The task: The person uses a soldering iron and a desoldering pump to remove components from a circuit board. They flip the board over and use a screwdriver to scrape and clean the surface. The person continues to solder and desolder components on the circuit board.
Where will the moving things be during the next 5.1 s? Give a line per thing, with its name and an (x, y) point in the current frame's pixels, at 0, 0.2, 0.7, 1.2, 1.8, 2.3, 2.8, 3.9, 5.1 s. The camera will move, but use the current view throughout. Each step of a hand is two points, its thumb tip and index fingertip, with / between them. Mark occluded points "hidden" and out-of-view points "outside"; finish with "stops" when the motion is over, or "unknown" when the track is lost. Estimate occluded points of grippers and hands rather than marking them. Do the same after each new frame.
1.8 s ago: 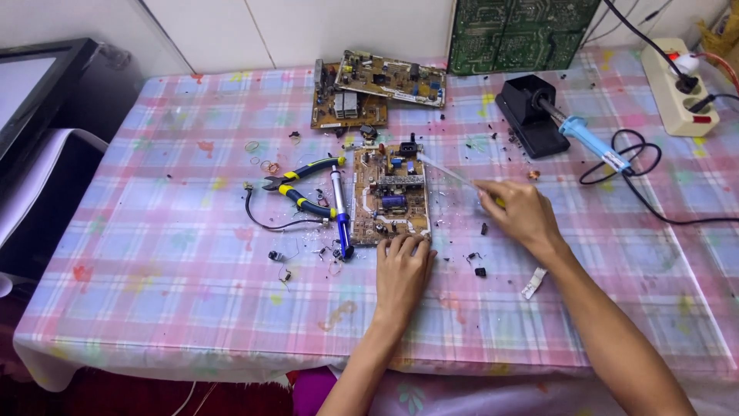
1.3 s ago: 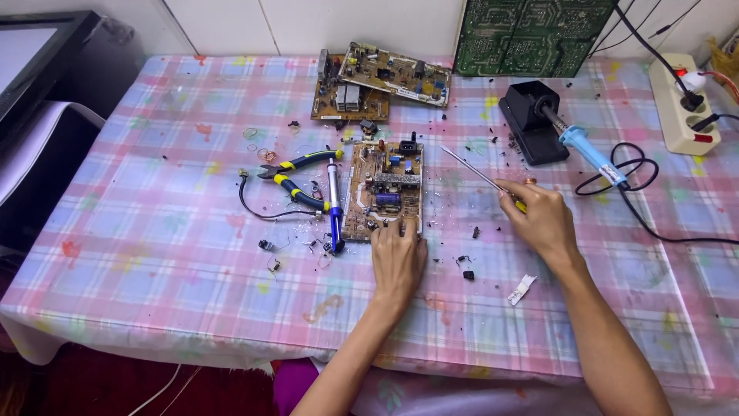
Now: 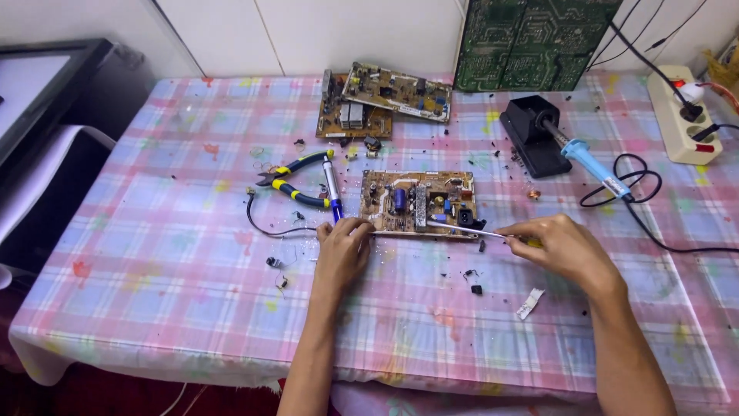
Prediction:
yellow-handled screwdriver: (503, 237) (498, 239) (492, 245) (488, 248) (490, 249) (491, 250) (485, 242) (488, 240) (487, 226)
right hand: (509, 246)/(499, 232) (504, 248)/(496, 236) (496, 250)/(491, 247) (488, 253)/(501, 269) (487, 249)/(509, 266) (484, 262)/(493, 252) (481, 250)/(498, 252) (480, 240)/(507, 261) (481, 230)/(516, 244)

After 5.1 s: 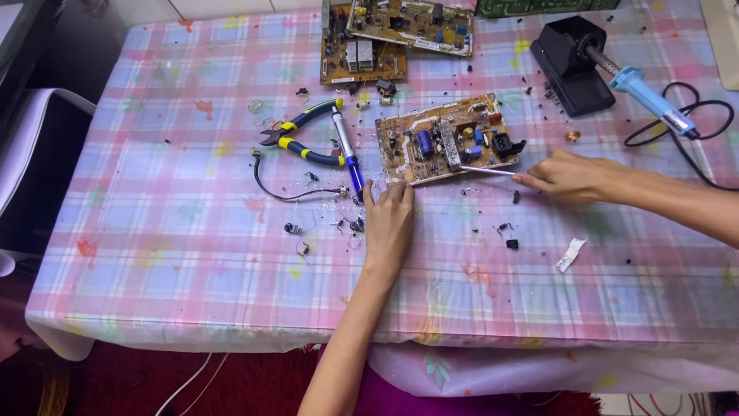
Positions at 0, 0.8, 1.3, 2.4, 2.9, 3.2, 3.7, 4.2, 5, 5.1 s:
brown and green circuit board with purple capacitor: (445, 141) (448, 143) (449, 135) (446, 137) (447, 133) (446, 133) (448, 133) (447, 134) (442, 127) (442, 126)
left hand: (397, 205)/(407, 188) (395, 205)/(408, 168) (405, 194)/(416, 180) (398, 196)/(407, 164) (404, 190)/(413, 172) stops
right hand: (516, 180)/(554, 194) (531, 183)/(544, 183) (524, 187)/(534, 184) (554, 167)/(533, 160) (518, 179)/(539, 186) (517, 179)/(533, 186) (507, 178)/(533, 203) (501, 183)/(536, 208) (508, 173)/(528, 184) (502, 167)/(524, 189)

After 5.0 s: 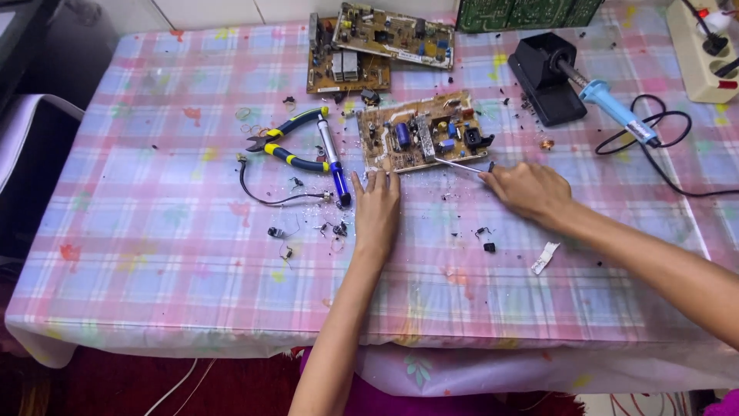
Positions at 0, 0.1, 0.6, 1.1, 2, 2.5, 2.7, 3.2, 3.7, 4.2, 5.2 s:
yellow-handled screwdriver: (493, 176) (490, 172) (495, 174) (489, 166) (502, 165) (507, 177) (505, 165) (485, 156) (476, 151) (497, 171) (560, 170)
blue and silver desoldering pump: (334, 161) (334, 161) (334, 161) (334, 161) (334, 161) (334, 161) (334, 161) (334, 161) (334, 161) (334, 161) (333, 143)
left hand: (385, 190)/(392, 172) (383, 188)/(391, 173) (382, 187)/(391, 170) (383, 191)/(392, 172) (383, 191)/(394, 173) (376, 194)/(391, 174) (376, 194)/(392, 174) (373, 203)/(391, 164) (380, 196)/(391, 164) (381, 194)/(394, 171) (376, 171)/(381, 156)
right hand: (485, 177)/(504, 188) (480, 172)/(501, 193) (490, 180)/(494, 175) (478, 168)/(497, 180) (478, 156)/(505, 174) (513, 171)/(505, 167) (511, 167)/(493, 152) (525, 159)/(479, 154) (487, 161)/(474, 156) (491, 180)/(488, 174) (495, 159)/(494, 135)

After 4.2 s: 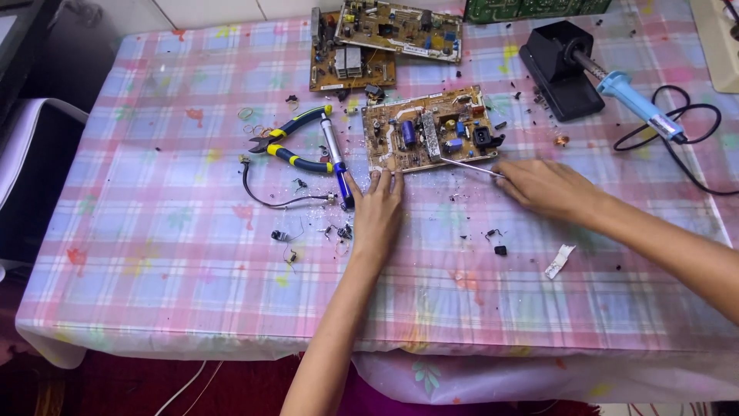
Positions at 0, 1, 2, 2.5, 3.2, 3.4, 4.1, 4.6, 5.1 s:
brown and green circuit board with purple capacitor: (427, 131) (431, 130) (434, 157) (435, 164) stops
yellow-handled screwdriver: (506, 177) (574, 180) stops
blue and silver desoldering pump: (337, 162) (335, 145) (335, 162) (336, 157) (329, 163) (316, 175) (318, 166) (334, 170) (369, 158)
light blue soldering iron: (626, 94) (626, 94) (626, 94) (626, 94) (672, 78) (661, 65) (521, 119) (518, 115) (516, 116)
left hand: (385, 197)/(398, 174) (380, 173)/(384, 158) (347, 170)/(339, 162) (347, 179)/(328, 165) (311, 169)/(294, 158) (303, 169)/(290, 159) (294, 151)/(328, 152) (290, 173)/(333, 158) (380, 145)/(374, 133)
right hand: (500, 182)/(496, 176) (504, 159)/(503, 135) (515, 115)/(511, 117) (536, 135)/(531, 122) (682, 71)/(691, 71) (672, 58)/(684, 57) (529, 108)/(528, 108) (530, 105)/(529, 103) (523, 106)/(521, 109)

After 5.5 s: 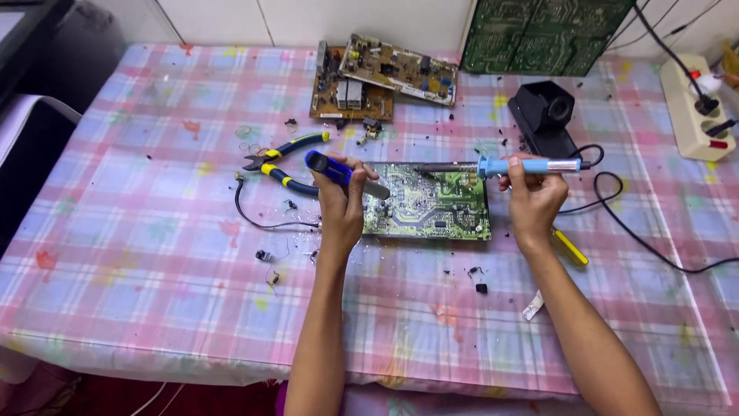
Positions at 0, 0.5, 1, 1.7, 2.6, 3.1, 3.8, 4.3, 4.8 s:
blue and silver desoldering pump: (348, 176) (352, 172) (356, 175) (348, 172) (344, 174) (345, 173) (346, 173) (356, 174) (322, 189)
light blue soldering iron: (505, 166) (506, 170) (497, 176) (487, 172) (463, 216) (486, 207) (473, 223) (479, 218) (520, 196)
left hand: (361, 169)/(349, 160) (368, 173)/(350, 164) (377, 177)/(362, 164) (367, 178)/(354, 153) (363, 173)/(348, 155) (362, 172)/(347, 152) (363, 173)/(346, 152) (371, 174)/(355, 155) (341, 203)/(338, 194)
right hand: (513, 157)/(510, 159) (514, 162)/(513, 162) (504, 167)/(502, 169) (499, 160)/(500, 165) (459, 224)/(462, 214) (491, 203)/(489, 200) (470, 237)/(470, 227) (476, 227)/(477, 217) (525, 193)/(526, 192)

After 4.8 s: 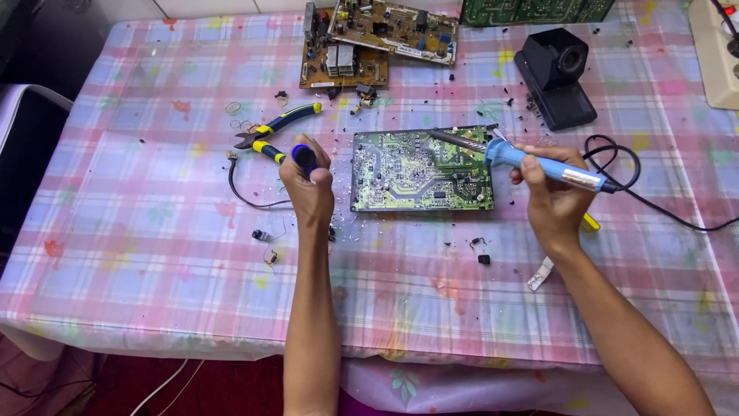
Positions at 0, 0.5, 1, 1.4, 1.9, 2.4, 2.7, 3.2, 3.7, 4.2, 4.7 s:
blue and silver desoldering pump: (306, 162) (283, 152) (352, 144) (348, 145) (344, 144) stops
light blue soldering iron: (520, 158) (558, 142) (497, 162) (494, 160) (474, 124) (486, 141) (482, 152) (484, 138) (484, 142) (484, 142) (445, 103)
left hand: (324, 176)/(325, 167) (285, 162)/(263, 176) (371, 143)/(356, 138) (362, 144)/(345, 132) (357, 142)/(342, 132) stops
right hand: (527, 154)/(529, 153) (570, 134)/(572, 137) (505, 155)/(507, 155) (506, 152)/(505, 151) (474, 110)/(481, 116) (496, 126)/(502, 135) (492, 139)/(493, 145) (492, 123)/(495, 133) (493, 128)/(499, 134) (494, 129)/(500, 136) (441, 97)/(445, 97)

